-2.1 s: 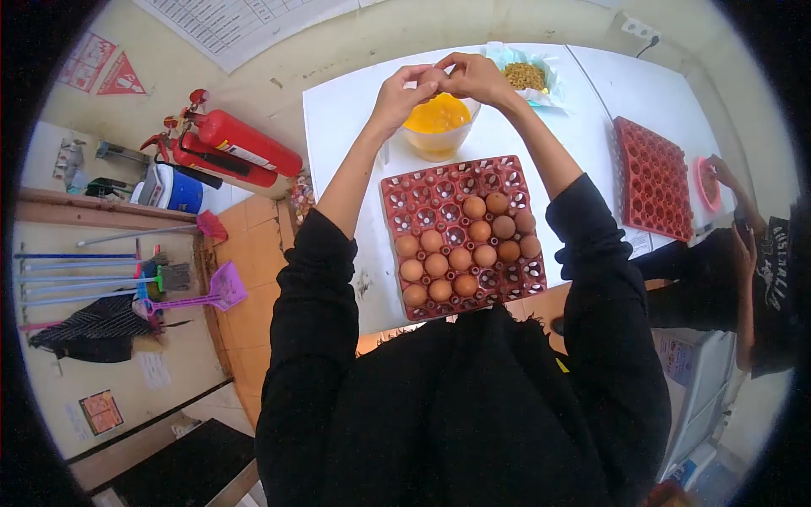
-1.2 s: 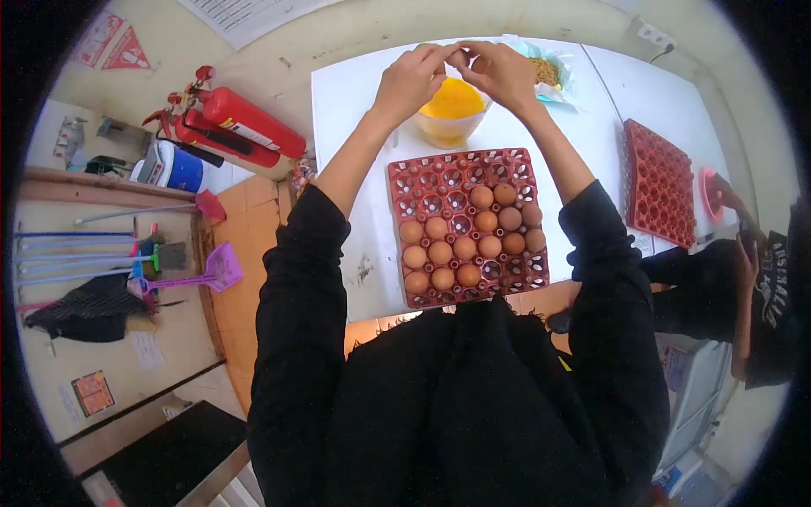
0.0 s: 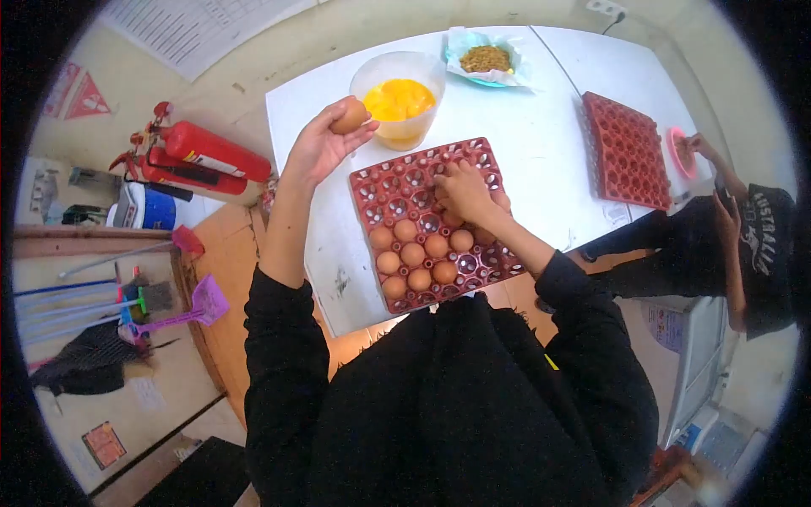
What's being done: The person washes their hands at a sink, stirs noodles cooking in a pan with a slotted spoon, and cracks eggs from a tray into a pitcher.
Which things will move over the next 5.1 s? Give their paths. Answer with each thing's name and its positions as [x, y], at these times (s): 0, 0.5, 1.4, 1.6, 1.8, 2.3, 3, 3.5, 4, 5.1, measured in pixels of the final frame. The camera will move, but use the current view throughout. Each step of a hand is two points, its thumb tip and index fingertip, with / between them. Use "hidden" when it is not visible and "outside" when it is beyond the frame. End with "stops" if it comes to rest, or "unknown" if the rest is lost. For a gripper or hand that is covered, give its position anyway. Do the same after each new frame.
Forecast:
brown egg: [348, 115] [384, 76] [374, 62] [371, 65] [364, 66] [364, 57] [168, 393] hidden hidden [178, 252]
brown egg: [446, 193] [401, 61] [401, 69] [398, 71] [393, 73] [386, 70] hidden hidden hidden hidden
eggshell piece: hidden hidden hidden hidden hidden hidden [217, 392] [316, 336] hidden hidden
left hand: [341, 102]/[356, 100] [359, 48]/[400, 61] [404, 73]/[368, 48] [398, 73]/[362, 50] [391, 75]/[357, 50] [389, 75]/[365, 39] [165, 388]/[161, 385] [309, 340]/[304, 340] [322, 328]/[320, 330] [171, 247]/[178, 241]
right hand: [443, 194]/[442, 178] [410, 66]/[423, 48] [399, 64]/[399, 63] [394, 67]/[395, 63] [399, 75]/[392, 63] [400, 82]/[379, 59] [251, 214]/[250, 208] [291, 290]/[287, 283] [313, 275]/[309, 272] [327, 227]/[328, 214]

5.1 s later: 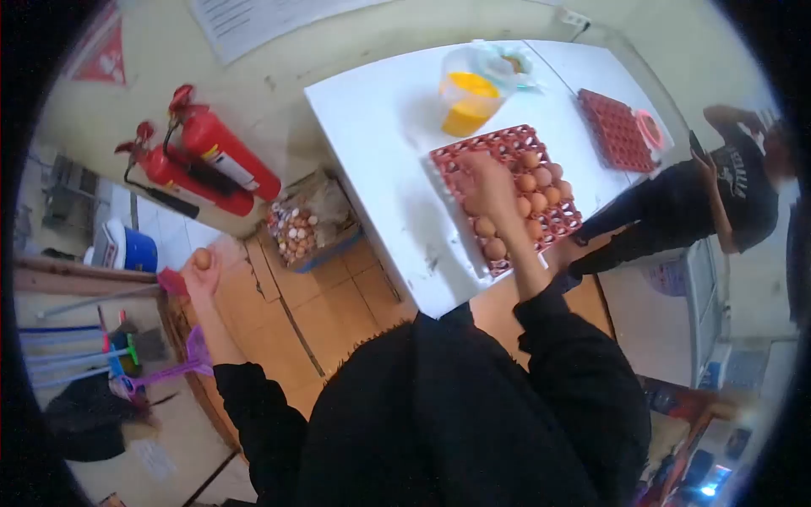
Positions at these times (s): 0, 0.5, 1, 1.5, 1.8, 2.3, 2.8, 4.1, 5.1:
brown egg: [201, 260] [451, 77] [487, 64] [479, 45] [481, 46] [497, 43] [257, 144] [484, 47] [477, 45]
brown egg: [528, 160] [533, 140] [502, 53] [494, 59] [487, 61] [501, 47] hidden hidden hidden
brown egg: [494, 196] [494, 196] [494, 196] [494, 196] [494, 196] [494, 196] [494, 196] [490, 54] [491, 59]
left hand: [193, 254]/[201, 247] [436, 60]/[449, 65] [480, 43]/[491, 54] [502, 56]/[471, 32] [498, 62]/[480, 32] [493, 57]/[502, 28] [284, 144]/[250, 129] [487, 38]/[485, 43] [500, 55]/[473, 34]
right hand: [461, 178]/[461, 164] [538, 133]/[535, 127] [511, 52]/[504, 45] [500, 54]/[487, 56] [489, 60]/[478, 59] [501, 59]/[491, 43] [418, 101]/[406, 89] [511, 43]/[497, 44] [502, 53]/[490, 53]

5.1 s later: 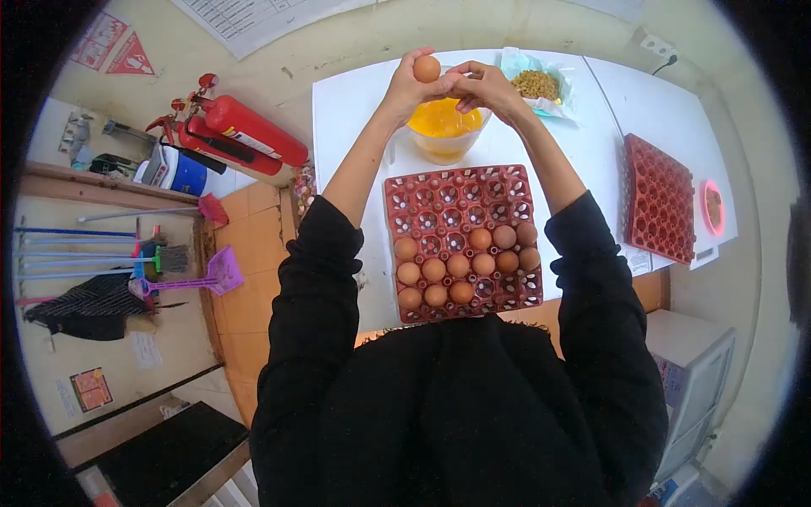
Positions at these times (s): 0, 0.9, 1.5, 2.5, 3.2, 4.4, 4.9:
brown egg: [426, 68] [427, 73] [243, 155] [423, 84] [442, 74] [443, 88] [434, 82]
brown egg: [405, 247] [405, 247] [405, 247] [438, 69] [477, 86] hidden hidden
left hand: [451, 83]/[430, 52] [442, 87]/[430, 57] [259, 158]/[243, 140] [391, 49]/[439, 64] [447, 74]/[445, 59] [449, 93]/[440, 79] [435, 94]/[438, 67]
right hand: [453, 81]/[451, 78] [464, 91]/[443, 72] [316, 154]/[312, 143] [443, 84]/[452, 57] [465, 72]/[468, 73] [445, 92]/[451, 77] [451, 82]/[450, 63]

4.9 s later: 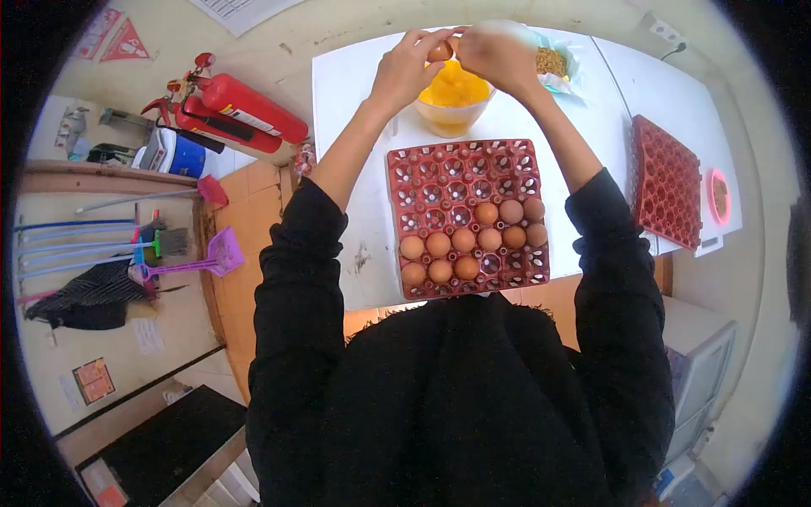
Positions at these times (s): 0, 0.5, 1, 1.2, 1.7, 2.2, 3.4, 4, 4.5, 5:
brown egg: [440, 51] [266, 131] hidden hidden hidden hidden hidden hidden hidden hidden
brown egg: hidden [427, 89] [360, 114] [368, 98] [426, 65] [432, 39] [437, 38] [244, 116] [251, 133] [421, 54]
brown egg: [412, 247] [412, 247] [412, 247] [410, 247] [439, 49] [459, 53] [451, 53] [268, 123] hidden hidden
left hand: [441, 63]/[444, 36] [268, 112]/[248, 93] [354, 92]/[382, 102] [359, 82]/[380, 84] [397, 29]/[446, 48] [456, 57]/[432, 25] [444, 59]/[443, 24] [252, 124]/[243, 101] [269, 128]/[255, 120] [441, 60]/[432, 45]
right hand: [458, 50]/[457, 31] [406, 72]/[410, 76] [402, 220]/[405, 195] [408, 250]/[411, 239] [443, 58]/[453, 33] [462, 52]/[458, 49] [474, 59]/[454, 36] [273, 116]/[273, 84] [425, 268]/[418, 255] [449, 232]/[440, 218]

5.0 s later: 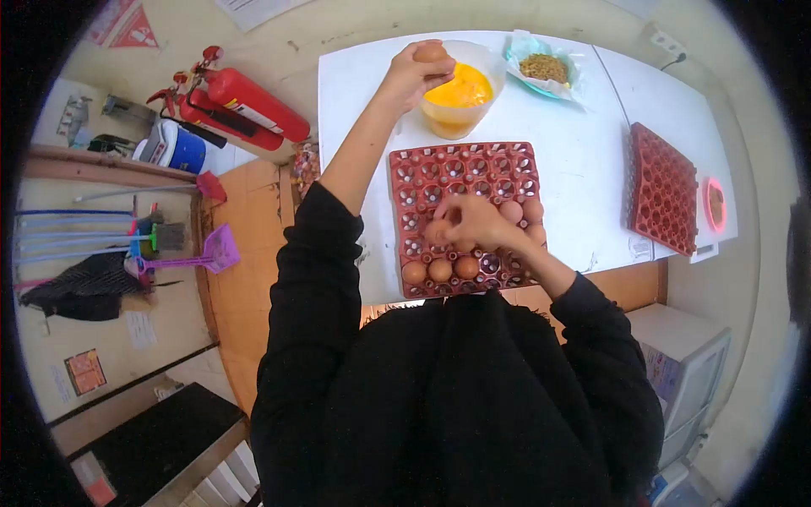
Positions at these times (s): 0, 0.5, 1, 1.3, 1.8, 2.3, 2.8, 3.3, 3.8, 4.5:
brown egg: [430, 55] [392, 47] [317, 89] [286, 111] [431, 56] [437, 35] [437, 44] [436, 48] [436, 46] [220, 173]
brown egg: [437, 232] [513, 70] [503, 115] [484, 108] [464, 37] [465, 50] [460, 55] [460, 55] [454, 48] hidden
left hand: [448, 61]/[440, 46] [382, 49]/[394, 39] [239, 139]/[231, 124] [289, 96]/[289, 95] [412, 21]/[446, 40] [465, 50]/[442, 18] [464, 56]/[438, 28] [458, 58]/[436, 35] [443, 56]/[437, 32] [239, 164]/[222, 156]
right hand: [450, 228]/[442, 215] [531, 69]/[517, 61] [516, 109]/[501, 101] [496, 98]/[482, 90] [468, 40]/[468, 28] [467, 44]/[466, 42] [456, 51]/[456, 47] [454, 57]/[456, 48] [474, 59]/[456, 39] [383, 214]/[369, 202]

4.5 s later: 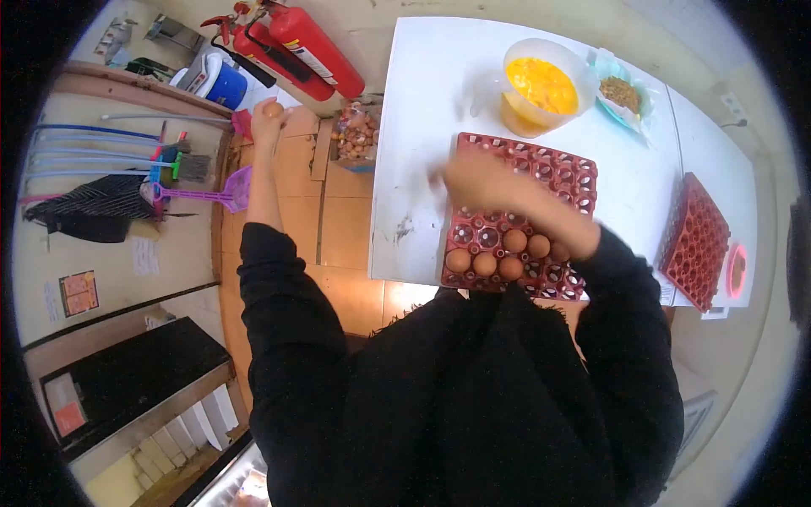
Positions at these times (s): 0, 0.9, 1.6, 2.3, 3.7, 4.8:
brown egg: [271, 110] [533, 63] [554, 39] [510, 37] [536, 54] [549, 41]
brown egg: [457, 260] [602, 72] [571, 62] [533, 60] hidden hidden
brown egg: [484, 264] [484, 264] [484, 264] [484, 264] [562, 54] [564, 62]
left hand: [294, 106]/[276, 94] [517, 27]/[549, 51] [580, 66]/[561, 25] [528, 65]/[524, 19] [518, 14]/[555, 43] [571, 67]/[555, 25]
right hand: [453, 196]/[440, 179] [584, 90]/[608, 79] [584, 65]/[576, 58] [543, 74]/[541, 48] [566, 62]/[588, 53] [572, 65]/[565, 59]

